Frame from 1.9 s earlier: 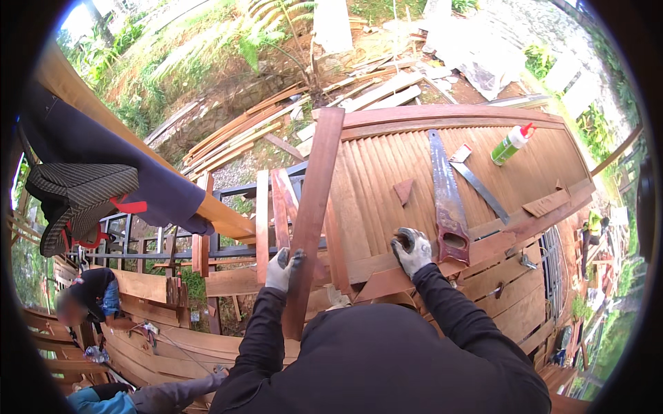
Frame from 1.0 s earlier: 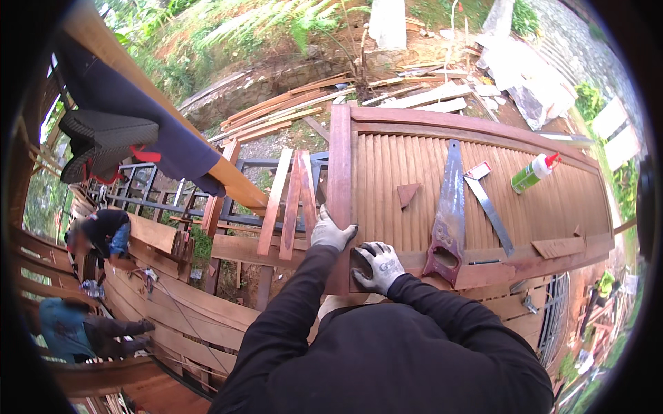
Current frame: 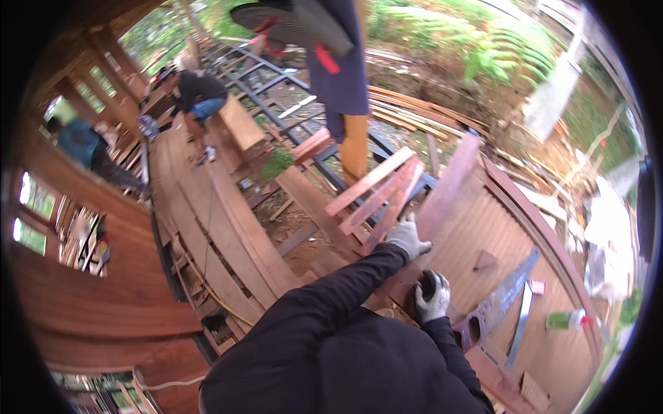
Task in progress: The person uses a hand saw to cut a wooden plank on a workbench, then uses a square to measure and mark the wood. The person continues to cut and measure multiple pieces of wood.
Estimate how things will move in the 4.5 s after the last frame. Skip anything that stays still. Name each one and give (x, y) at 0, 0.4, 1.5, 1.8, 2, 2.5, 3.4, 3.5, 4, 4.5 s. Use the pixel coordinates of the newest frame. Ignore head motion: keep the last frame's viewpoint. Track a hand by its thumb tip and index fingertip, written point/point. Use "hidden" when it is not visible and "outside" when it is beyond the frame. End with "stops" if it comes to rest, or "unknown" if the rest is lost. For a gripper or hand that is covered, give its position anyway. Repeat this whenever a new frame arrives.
long reddish-brown wooden plank: (433, 210) (432, 218) (441, 227) (444, 227) (445, 227) (447, 226) (448, 225) (447, 227) (444, 231) (440, 232)
left hand: (426, 244)/(404, 212) (423, 252)/(408, 217) (433, 247)/(427, 222) (432, 238)/(432, 219) (433, 236)/(433, 219) (436, 233)/(436, 218) (435, 233)/(436, 218) (435, 233)/(436, 218) (437, 234)/(437, 218) (419, 254)/(420, 235)
right hand: (416, 286)/(427, 272) (411, 286)/(425, 272) (400, 273)/(436, 258) (390, 272)/(432, 257) (388, 273)/(430, 258) (392, 272)/(434, 256) (392, 270)/(434, 255) (392, 271)/(433, 256) (413, 269)/(442, 261) (419, 278)/(432, 271)

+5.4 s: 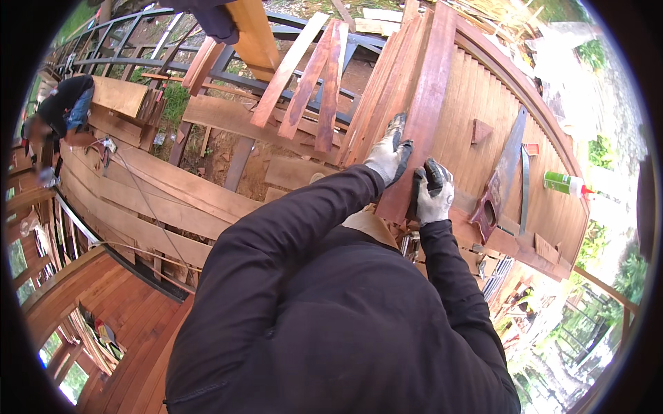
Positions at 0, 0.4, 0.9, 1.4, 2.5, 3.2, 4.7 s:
long reddish-brown wooden plank: (425, 109) (422, 111) (422, 110) (418, 107) (409, 97) stops
metal try square with orange handle: (525, 181) (525, 181) (525, 181) (525, 181) (525, 181) (523, 166) (481, 140)
left hand: (408, 143)/(399, 118) (407, 142)/(397, 116) (407, 142)/(397, 116) (405, 143)/(392, 116) (431, 93)/(423, 56) (422, 79)/(420, 57) (427, 75)/(415, 52)
right hand: (421, 174)/(427, 162) (414, 173)/(422, 161) (412, 173)/(422, 161) (421, 170)/(427, 156) (436, 198)/(454, 185) (525, 166)/(529, 149) (448, 184)/(448, 174)

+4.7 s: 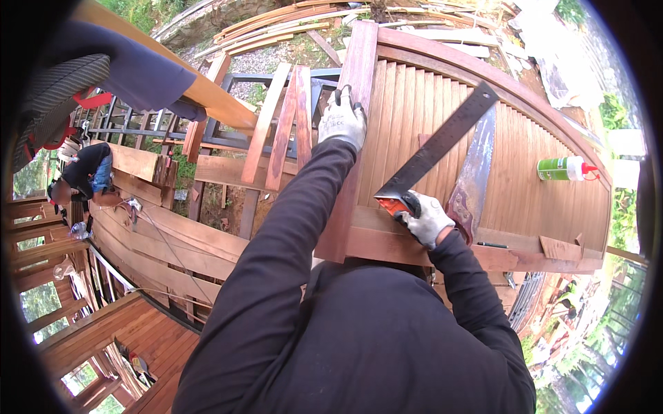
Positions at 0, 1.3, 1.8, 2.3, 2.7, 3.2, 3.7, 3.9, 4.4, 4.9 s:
long reddish-brown wooden plank: (349, 129) (353, 133) (356, 135) (356, 133) (366, 143) (364, 145) (355, 138) (353, 137) (349, 134) (348, 134)
metal try square with orange handle: (427, 155) (386, 165) (379, 169) (380, 172) (388, 169) (381, 171) (372, 166) stops
left hand: (358, 105)/(343, 86) (359, 104)/(337, 91) (362, 106)/(338, 92) (363, 104)/(339, 92) (369, 104)/(342, 93) (368, 104)/(343, 95) (362, 104)/(339, 92) (358, 105)/(335, 92) stops
right hand: (397, 212)/(400, 201) (385, 218)/(389, 201) (381, 200)/(398, 186) (372, 206)/(396, 184) (386, 204)/(401, 184) (382, 207)/(392, 193) (370, 211)/(383, 197) (364, 210)/(378, 196) (360, 215)/(377, 197) (358, 221)/(375, 200)

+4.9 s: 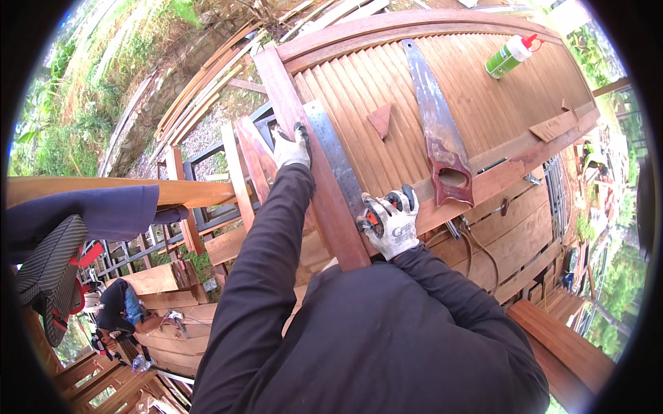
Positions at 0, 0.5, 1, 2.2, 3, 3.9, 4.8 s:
long reddish-brown wooden plank: (311, 153) (313, 155) (312, 156) (311, 152) (318, 158) (310, 178) (314, 152)
left hand: (299, 125)/(273, 127) (298, 123)/(272, 121) (298, 124)/(269, 122) (298, 125)/(270, 122) (314, 142)/(291, 134) (340, 228)/(329, 206) (306, 135)/(287, 124)
right hand: (363, 222)/(366, 195) (367, 224)/(364, 204) (370, 222)/(363, 205) (371, 221)/(365, 206) (382, 207)/(383, 190) (394, 241)/(396, 243) (380, 266)/(373, 260)

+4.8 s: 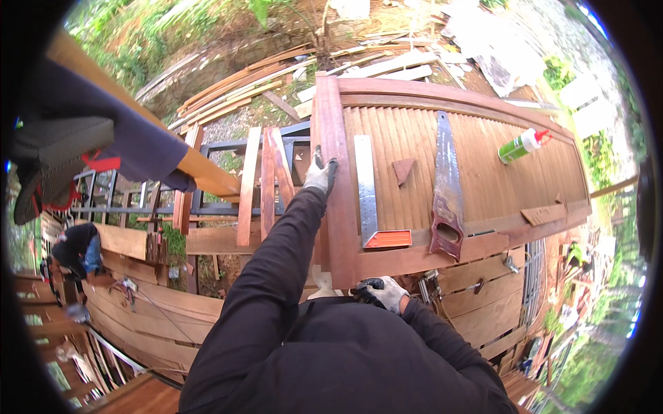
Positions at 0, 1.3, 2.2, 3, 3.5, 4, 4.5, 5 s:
metal try square with orange handle: (367, 202) (367, 202) (367, 202) (371, 202) (384, 188) (395, 191) (389, 189) (388, 192)
left hand: (335, 162)/(320, 147) (327, 161)/(315, 147) (332, 161)/(316, 147) (329, 249)/(331, 242) (329, 283)/(338, 281) (333, 279)/(338, 277) (332, 282)/(344, 282) (353, 283)/(358, 284)
right hand: (363, 296)/(356, 289) (354, 292)/(349, 289) (357, 289)/(356, 289) (398, 246)/(389, 223) (410, 244)/(400, 218) stops

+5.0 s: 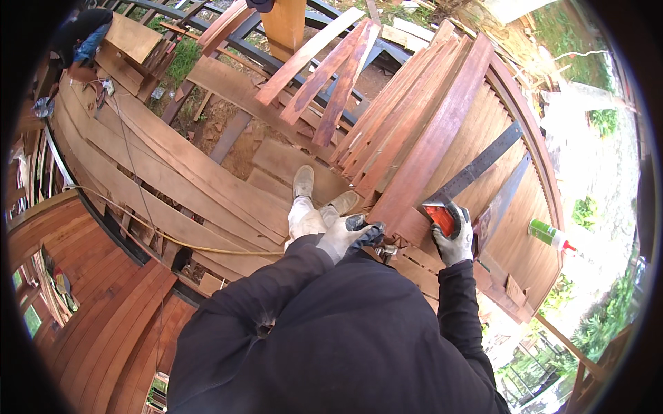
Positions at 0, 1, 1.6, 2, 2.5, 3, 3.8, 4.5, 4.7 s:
long reddish-brown wooden plank: (443, 135) (443, 134) (440, 122) (436, 116) (436, 120) (434, 116) stops
metal try square with orange handle: (466, 174) (466, 174) (432, 161) (424, 150) (418, 149) (415, 143) stops
left hand: (369, 224)/(371, 227) (370, 223)/(371, 224) (405, 142)/(392, 114) (430, 127)/(421, 86) (431, 126)/(422, 85) (432, 127)/(420, 86) (433, 127)/(419, 87) stops
right hand: (436, 228)/(449, 204) (435, 228)/(447, 205) (428, 201)/(435, 196) (419, 185)/(442, 174) (425, 175)/(437, 170) (421, 174)/(427, 169) stops

